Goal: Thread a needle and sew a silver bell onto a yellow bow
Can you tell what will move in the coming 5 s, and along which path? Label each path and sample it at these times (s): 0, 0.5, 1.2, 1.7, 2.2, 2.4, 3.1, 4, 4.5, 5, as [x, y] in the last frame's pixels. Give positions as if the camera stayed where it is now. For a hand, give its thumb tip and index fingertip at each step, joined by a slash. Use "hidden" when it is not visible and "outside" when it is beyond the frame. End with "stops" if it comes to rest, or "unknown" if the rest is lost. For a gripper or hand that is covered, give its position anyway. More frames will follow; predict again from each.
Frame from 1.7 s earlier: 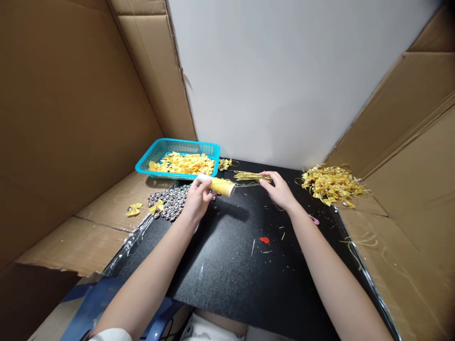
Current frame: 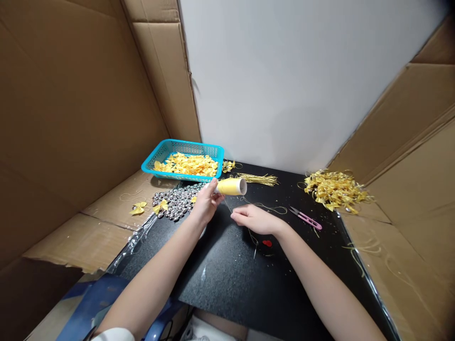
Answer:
cone spool of yellow thread: [229, 187] [229, 190] [230, 200] [224, 201] [230, 202] [234, 201] [229, 196] [231, 198] [232, 201] [232, 194]
left hand: [221, 178]/[217, 184] [223, 182]/[210, 186] [228, 186]/[227, 176] [230, 188]/[227, 179] [237, 198]/[233, 186] [240, 206]/[236, 194] [235, 203]/[229, 195] [238, 206]/[232, 196] [238, 210]/[235, 199] [231, 202]/[234, 190]
right hand: [231, 215]/[243, 222] [227, 233]/[242, 237] [240, 216]/[236, 199] [265, 190]/[279, 199] [301, 174]/[318, 187] [312, 172]/[328, 186] [315, 194]/[328, 200] [235, 208]/[233, 199] [256, 201]/[258, 211] [255, 216]/[258, 227]

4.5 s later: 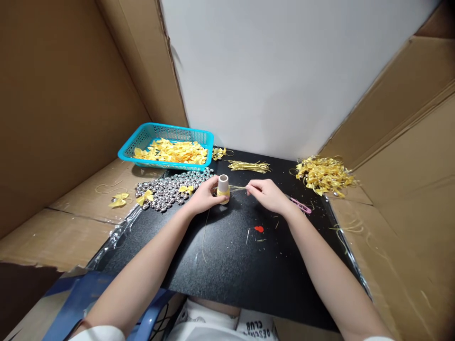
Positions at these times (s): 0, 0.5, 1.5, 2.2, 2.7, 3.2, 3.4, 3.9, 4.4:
pink thread snips: [299, 205] [299, 205] [294, 200] [247, 209] [237, 201] [235, 199] [237, 201] [259, 190] [256, 184]
left hand: [229, 198]/[226, 188] [222, 190]/[225, 178] [225, 203]/[225, 210] [226, 208]/[222, 219] [228, 209]/[223, 220] [229, 212]/[224, 221] [229, 211]/[227, 221] [223, 202]/[226, 214] [223, 199]/[224, 199]
right hand: [248, 188]/[250, 198] [247, 204]/[250, 215] [293, 203]/[295, 203] [241, 198]/[245, 216] [228, 193]/[234, 212] [227, 190]/[233, 207] [229, 193]/[236, 211] [243, 190]/[260, 200] [232, 186]/[244, 192]

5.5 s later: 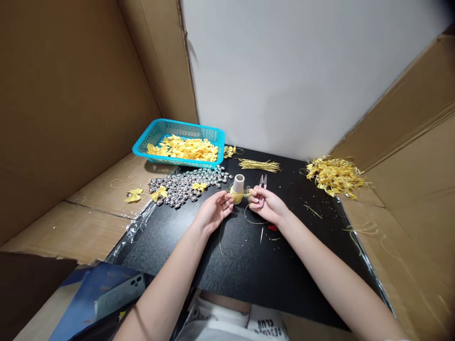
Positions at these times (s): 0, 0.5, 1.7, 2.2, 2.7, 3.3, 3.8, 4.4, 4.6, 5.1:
cone spool of yellow thread: [237, 189] [237, 189] [237, 189] [237, 189] [237, 189] [237, 189] [237, 189] [251, 190] stops
pink thread snips: [262, 189] [264, 189] [265, 181] [268, 187] [282, 184] [283, 189] stops
left hand: [225, 194]/[226, 194] [226, 193]/[225, 194] [234, 195]/[230, 192] [253, 219]/[255, 205] [246, 211]/[241, 216] [241, 208]/[241, 214] [241, 200]/[232, 209] [238, 195]/[223, 205] [243, 202]/[238, 211] [252, 204]/[255, 204]
right hand: [250, 189]/[260, 192] [253, 187]/[262, 191] [252, 187]/[262, 185] [255, 186]/[265, 188] [274, 184]/[278, 187] [281, 192]/[275, 185] [251, 204]/[263, 207] [254, 194]/[266, 204] [258, 197]/[258, 206] [258, 197]/[257, 206]

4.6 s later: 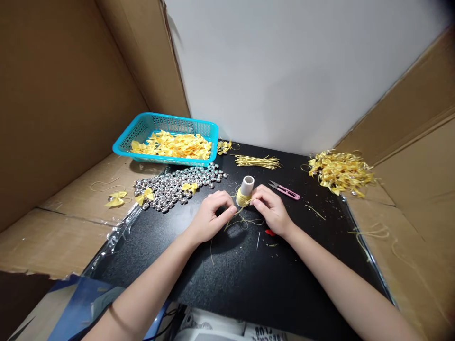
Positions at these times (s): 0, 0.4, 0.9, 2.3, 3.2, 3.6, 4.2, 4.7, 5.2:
cone spool of yellow thread: [245, 191] [246, 190] [247, 191] [247, 191] [247, 191] [258, 197] stops
left hand: [236, 207]/[231, 216] [247, 207]/[250, 207] [247, 209]/[248, 212] [234, 202]/[229, 209] [228, 206]/[219, 215] [217, 194]/[199, 205] [210, 184]/[193, 204] [202, 186]/[194, 193] [253, 215]/[255, 210]
right hand: [253, 200]/[254, 210] [252, 201]/[252, 211] [251, 209]/[249, 207] [286, 179]/[285, 186] [261, 213]/[265, 214] [265, 207]/[271, 208] [264, 210]/[265, 207] [263, 206]/[262, 208] [258, 209]/[255, 211]

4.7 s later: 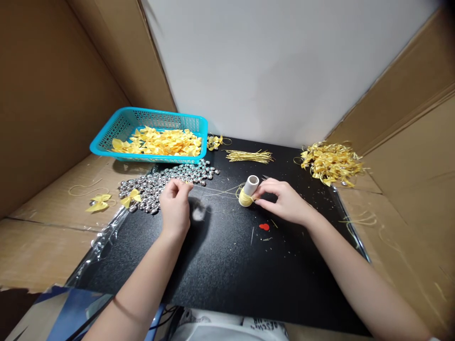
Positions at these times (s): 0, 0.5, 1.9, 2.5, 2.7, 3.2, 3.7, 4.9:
left hand: [192, 185]/[183, 192] [246, 211]/[248, 206] [241, 207]/[242, 210] [238, 204]/[238, 209] [236, 203]/[235, 208] [225, 201]/[220, 210] [223, 199]/[219, 208] [245, 233]/[237, 239]
right hand: [256, 202]/[254, 203] [250, 205]/[248, 208] [246, 208]/[244, 211] [259, 201]/[261, 206] [262, 199]/[265, 203] [272, 198]/[274, 200] [273, 196]/[275, 198] [251, 214]/[258, 204]

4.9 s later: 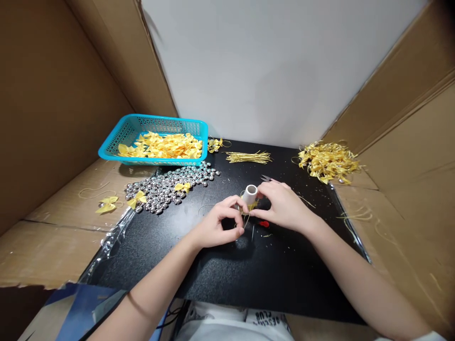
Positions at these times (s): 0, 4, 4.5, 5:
cone spool of yellow thread: [249, 198] [244, 179] stops

